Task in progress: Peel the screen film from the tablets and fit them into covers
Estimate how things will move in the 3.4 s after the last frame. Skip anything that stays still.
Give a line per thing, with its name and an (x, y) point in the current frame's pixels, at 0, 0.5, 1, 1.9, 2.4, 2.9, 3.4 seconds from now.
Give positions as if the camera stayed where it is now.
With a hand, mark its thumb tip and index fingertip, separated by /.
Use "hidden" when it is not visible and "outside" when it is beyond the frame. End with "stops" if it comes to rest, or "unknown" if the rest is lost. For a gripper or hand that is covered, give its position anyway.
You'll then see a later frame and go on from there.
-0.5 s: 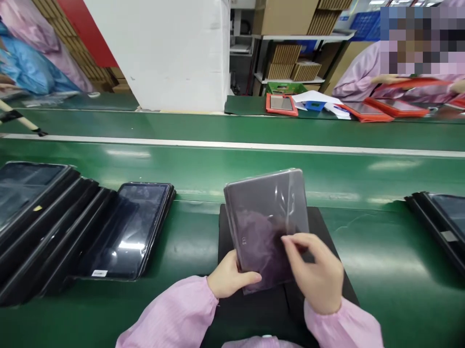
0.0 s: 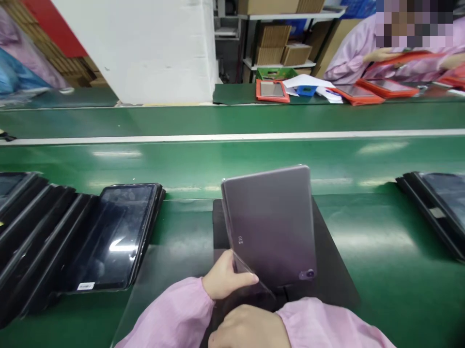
grey tablet: (270, 228) (257, 216) (255, 227) (257, 230) (377, 253) (321, 256) (311, 253)
clear protective film: (237, 226) (210, 232) (253, 226) (256, 229) hidden hidden hidden
left hand: (259, 279)/(257, 253) (247, 270)/(243, 251) (244, 270)/(240, 244) (249, 280)/(241, 262) (222, 247)/(214, 230) (206, 238)/(202, 228) (223, 249)/(216, 232)

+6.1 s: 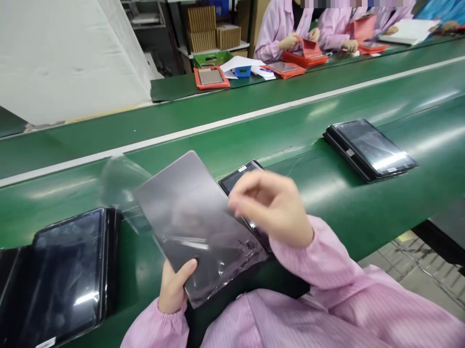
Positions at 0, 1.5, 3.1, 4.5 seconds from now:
grey tablet: (198, 227) (212, 247) (265, 210) (383, 161)
black tablet cover: hidden (218, 306) (291, 249) (350, 183)
left hand: (196, 255)/(188, 241) (191, 246)/(178, 232) (256, 216)/(248, 208) (237, 181)/(231, 180)
right hand: (226, 194)/(232, 200) (233, 262)/(239, 226) (289, 200)/(277, 185) (434, 179)/(424, 184)

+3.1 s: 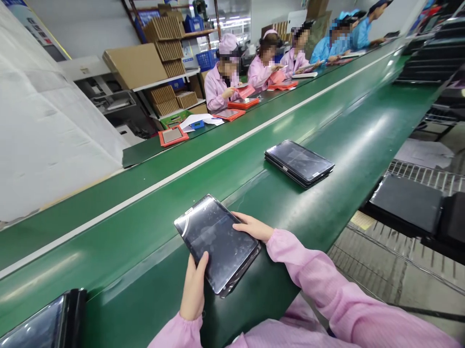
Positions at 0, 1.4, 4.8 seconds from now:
grey tablet: (217, 242) (292, 173) (307, 151)
black tablet cover: (240, 275) (282, 194) hidden
left hand: (206, 251)/(204, 244) (190, 222)/(190, 220) (180, 251)/(181, 248)
right hand: (231, 227)/(225, 214) (324, 178)/(322, 182) (303, 178)/(329, 166)

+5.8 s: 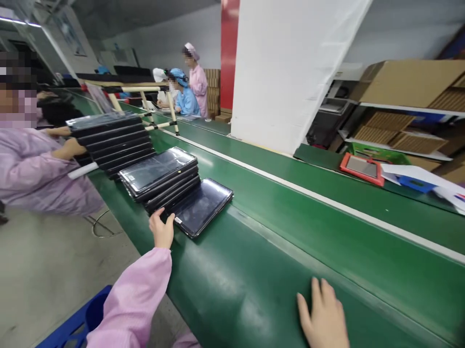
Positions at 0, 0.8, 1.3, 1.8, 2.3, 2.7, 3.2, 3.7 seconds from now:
stack of tablets in black covers: (161, 182) (161, 182) (161, 182) (161, 182) (162, 181) (169, 184) (189, 200) (195, 228)
tablet in black cover: (201, 206) (241, 231) (378, 323) (361, 307) stops
tablet in black cover: (158, 169) (158, 169) (158, 169) (158, 169) (160, 169) (166, 175) (185, 190) (186, 198)
left hand: (173, 214)/(167, 209) (216, 238)/(209, 232) outside/(315, 345) (120, 191)/(122, 192) (121, 184)/(147, 189) (128, 190)/(153, 194) (151, 207)/(168, 205) (159, 208)/(163, 208)
right hand: (285, 280)/(295, 264) (266, 204)/(267, 202) unknown

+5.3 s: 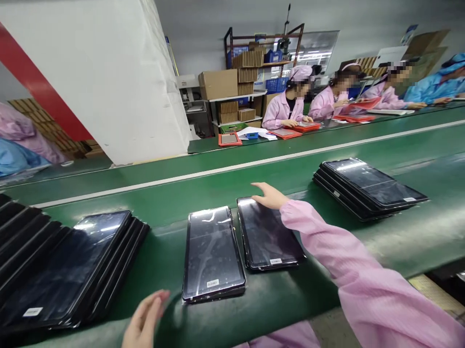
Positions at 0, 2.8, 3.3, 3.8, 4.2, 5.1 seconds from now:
tablet in black cover: (267, 232) (259, 217) stops
tablet in black cover: (213, 252) (213, 252) (213, 252) (216, 246) (219, 240) (216, 236)
clear screen film with label: (213, 252) (213, 252) (211, 217) (216, 241) (217, 237) (238, 239)
clear screen film with label: (267, 232) (259, 217) stops
right hand: (250, 199)/(248, 186) (249, 236)/(246, 220) (217, 229)/(224, 211) (225, 231)/(220, 208) (222, 223)/(225, 195) (239, 203)/(244, 207)

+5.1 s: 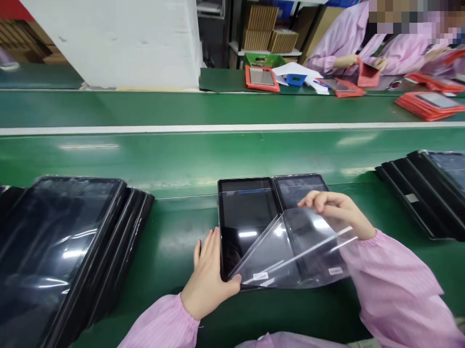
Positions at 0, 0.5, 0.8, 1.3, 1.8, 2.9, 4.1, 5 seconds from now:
tablet in black cover: (309, 208) (309, 208) (309, 208) (309, 208) (309, 208) (309, 208) (303, 222) (306, 224)
tablet in black cover: (251, 230) (253, 229) (252, 230) (247, 228) (233, 216) (249, 226) (257, 232) (270, 218)
clear screen film with label: (294, 253) (293, 253) (284, 249) (232, 260) (268, 231) (228, 212) (259, 232) (270, 218)
clear screen film with label: (309, 208) (309, 208) (309, 208) (309, 208) (309, 208) (309, 208) (309, 208) (301, 215)
left hand: (231, 272)/(220, 227) (233, 275)/(221, 228) (230, 274)/(220, 229) (216, 254)/(214, 235) (215, 253)/(213, 234) (221, 247)/(214, 220) (295, 298)/(302, 270) (297, 259)/(289, 273)
right hand: (313, 207)/(318, 214) (312, 215)/(323, 222) (303, 216)/(309, 223) (249, 300)/(234, 300) (286, 241)/(270, 242) (257, 176)/(252, 165) (321, 202)/(321, 184) (343, 191)/(332, 195)

